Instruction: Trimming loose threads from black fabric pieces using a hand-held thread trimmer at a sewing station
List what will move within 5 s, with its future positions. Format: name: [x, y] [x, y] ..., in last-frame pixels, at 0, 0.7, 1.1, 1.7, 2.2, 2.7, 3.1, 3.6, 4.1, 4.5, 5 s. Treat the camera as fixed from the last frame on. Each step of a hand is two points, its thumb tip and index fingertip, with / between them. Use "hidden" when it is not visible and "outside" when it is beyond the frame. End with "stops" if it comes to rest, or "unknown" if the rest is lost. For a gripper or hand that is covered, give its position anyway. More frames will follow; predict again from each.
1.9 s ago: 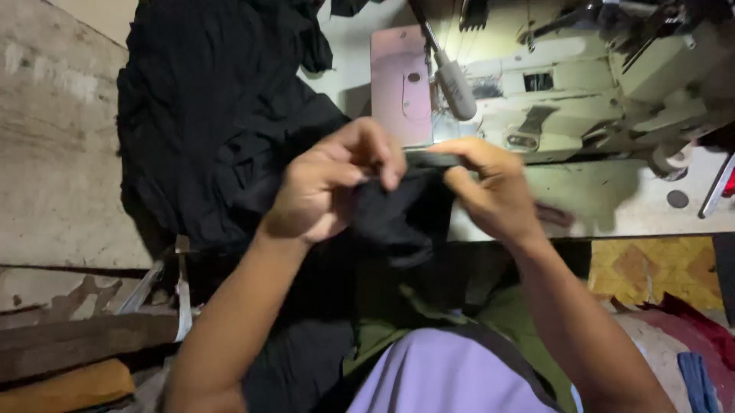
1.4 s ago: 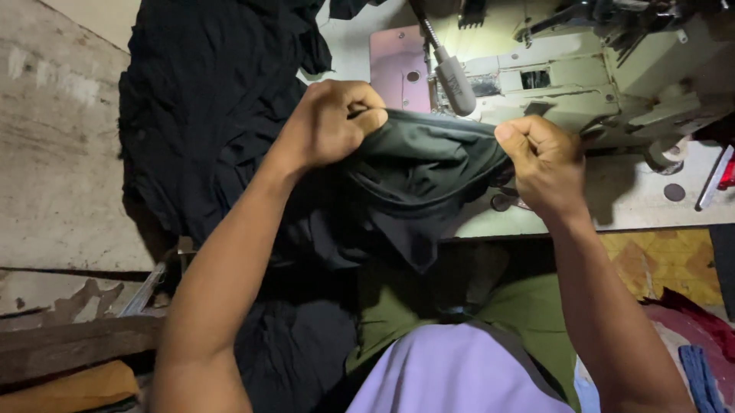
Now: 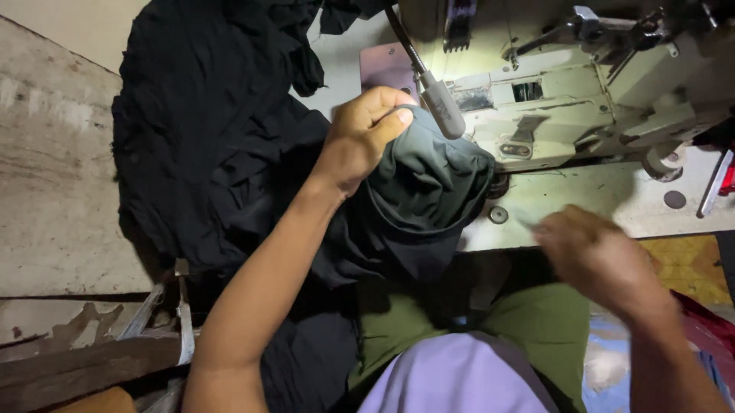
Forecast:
pink-handled thread snips: [533, 225] [552, 139] [553, 135] [573, 132] [559, 143] [472, 151] [470, 148] stops
left hand: [408, 116]/[417, 110] [407, 131]/[409, 121] [401, 142]/[406, 140] [409, 144]/[412, 139] [423, 127]/[428, 120] [426, 131]/[428, 118] [425, 128]/[424, 115] [425, 129]/[426, 118] [431, 129]/[426, 121] [426, 126]/[422, 114] [425, 127]/[422, 115]
right hand: [546, 237]/[541, 235] [505, 133]/[512, 132] [515, 129]/[516, 137] [533, 122]/[536, 151] [523, 125]/[527, 130] [451, 149]/[453, 144] [448, 148]/[450, 134] [445, 145]/[447, 132] [450, 140]/[468, 161] [448, 147]/[447, 142] [446, 144]/[453, 152]

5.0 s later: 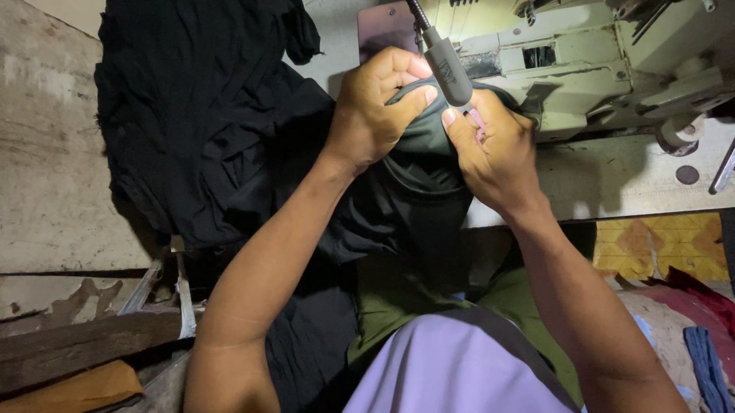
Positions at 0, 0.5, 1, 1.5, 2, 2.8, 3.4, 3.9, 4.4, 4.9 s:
pink-handled thread snips: [473, 117] [469, 118] [499, 111] [520, 96] [510, 102] [492, 123] [493, 118] [472, 121] [509, 112] [490, 120]
left hand: [430, 94]/[427, 80] [431, 95]/[425, 80] [420, 102]/[428, 82] [441, 107]/[448, 94] [455, 95]/[457, 92] [446, 101]/[461, 102] [445, 101]/[460, 103] [457, 114]/[450, 119] [452, 109]/[447, 117] [448, 108]/[469, 92]
right hand: [453, 113]/[460, 122] [449, 113]/[466, 129] [465, 115]/[473, 73] [479, 97]/[477, 93] [471, 98]/[470, 101] [467, 124]/[470, 108] [472, 116]/[474, 102] [467, 123]/[465, 129] [483, 108]/[483, 109] [463, 109]/[463, 91]

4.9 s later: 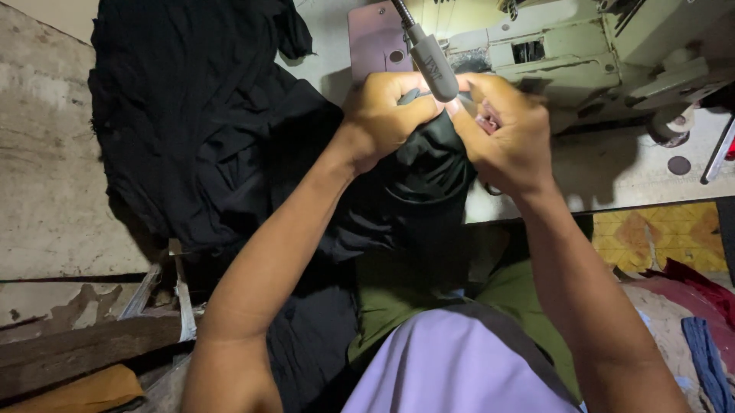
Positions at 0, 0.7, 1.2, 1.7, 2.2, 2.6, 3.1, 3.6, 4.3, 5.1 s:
pink-handled thread snips: [479, 115] [518, 85] [508, 106] [503, 113] [490, 113] [497, 104] [502, 86] [497, 104] [496, 96] [534, 85]
left hand: [437, 104]/[458, 88] [444, 108]/[410, 121] [430, 106]/[393, 116] [424, 97]/[390, 111] [425, 98]/[399, 112] [422, 99]/[399, 113] [441, 108]/[433, 118] [431, 95]/[433, 103] [443, 113]/[423, 131] [419, 116]/[443, 108]
right hand: [453, 105]/[452, 87] [481, 91]/[481, 120] [473, 98]/[469, 105] [469, 96]/[457, 93] [461, 103]/[457, 100] [475, 94]/[477, 97] [480, 106]/[493, 130] [456, 113]/[461, 108] [476, 109]/[480, 133] [506, 96]/[502, 117]

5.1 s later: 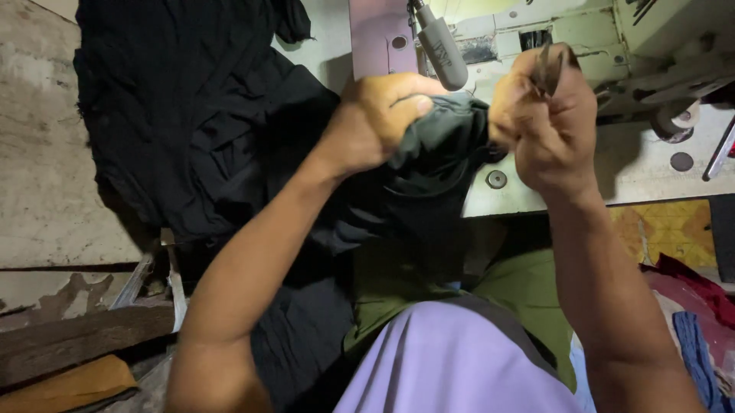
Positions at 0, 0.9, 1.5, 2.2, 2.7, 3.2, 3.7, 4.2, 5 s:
pink-handled thread snips: [547, 75] [561, 103] [518, 108] [502, 98] [531, 88] [521, 92] [540, 83] [519, 83] [509, 95]
left hand: [423, 105]/[448, 98] [448, 100]/[445, 107] [440, 107]/[440, 126] [464, 112]/[436, 120] [443, 101]/[402, 112] [451, 107]/[442, 127] [426, 89]/[417, 103] [438, 99]/[409, 115] [440, 83]/[446, 82]
right hand: [517, 86]/[512, 108] [529, 82]/[527, 94] [494, 101]/[516, 130] [468, 99]/[478, 129] [482, 86]/[517, 114] [475, 70]/[499, 119] [500, 64]/[523, 108] [477, 75]/[512, 104] [484, 88]/[482, 85]

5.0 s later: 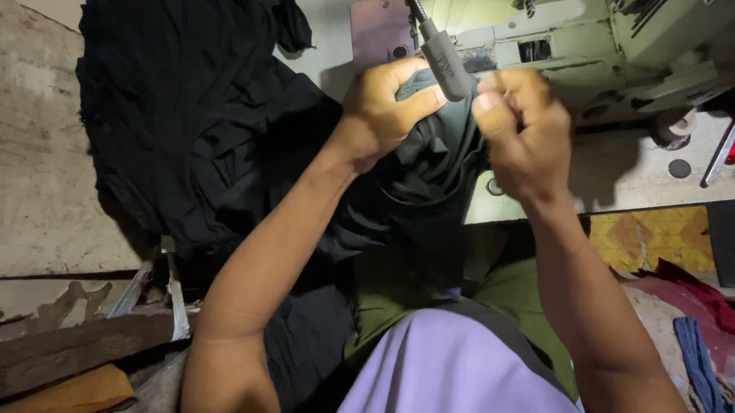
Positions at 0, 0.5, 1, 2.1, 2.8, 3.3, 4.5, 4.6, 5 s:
pink-handled thread snips: [511, 106] [490, 112] [495, 104] [505, 114] [535, 95] [578, 82] [584, 96] [527, 110] [513, 87]
left hand: [443, 93]/[448, 93] [443, 101]/[445, 91] [442, 101]/[445, 97] [445, 101]/[439, 104] [449, 104]/[461, 92] [452, 130]/[424, 138] [429, 109]/[422, 118] [431, 112]/[426, 121] [414, 105]/[413, 112]
right hand: [486, 98]/[484, 95] [464, 110]/[471, 104] [470, 103]/[474, 95] [474, 107]/[477, 87] [501, 90]/[500, 138] [543, 78]/[533, 124] [558, 81]/[560, 82] [492, 98]/[489, 64] [482, 85]/[495, 97]

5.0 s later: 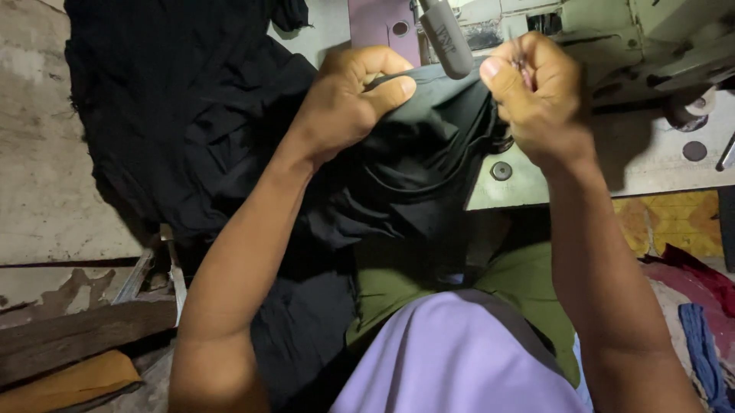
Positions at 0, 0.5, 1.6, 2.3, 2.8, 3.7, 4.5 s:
black garment with hemmed neckline: [416, 170] [413, 177] [427, 187] [421, 181] [425, 188] [411, 162] [406, 162]
pink-handled thread snips: [521, 64] [528, 70] [512, 73] [507, 69] [499, 76] [509, 54] [545, 58]
left hand: [414, 85]/[413, 92] [403, 115]/[402, 102] [445, 75]/[436, 90] [430, 59]/[435, 81] [453, 109]/[457, 123] [108, 101]/[93, 66] [391, 66]/[395, 74]
right hand: [488, 62]/[501, 75] [488, 69]/[488, 57] [480, 74]/[483, 48] [476, 70]/[477, 49] [476, 76]/[472, 66] [483, 59]/[475, 40] [508, 60]/[500, 78]

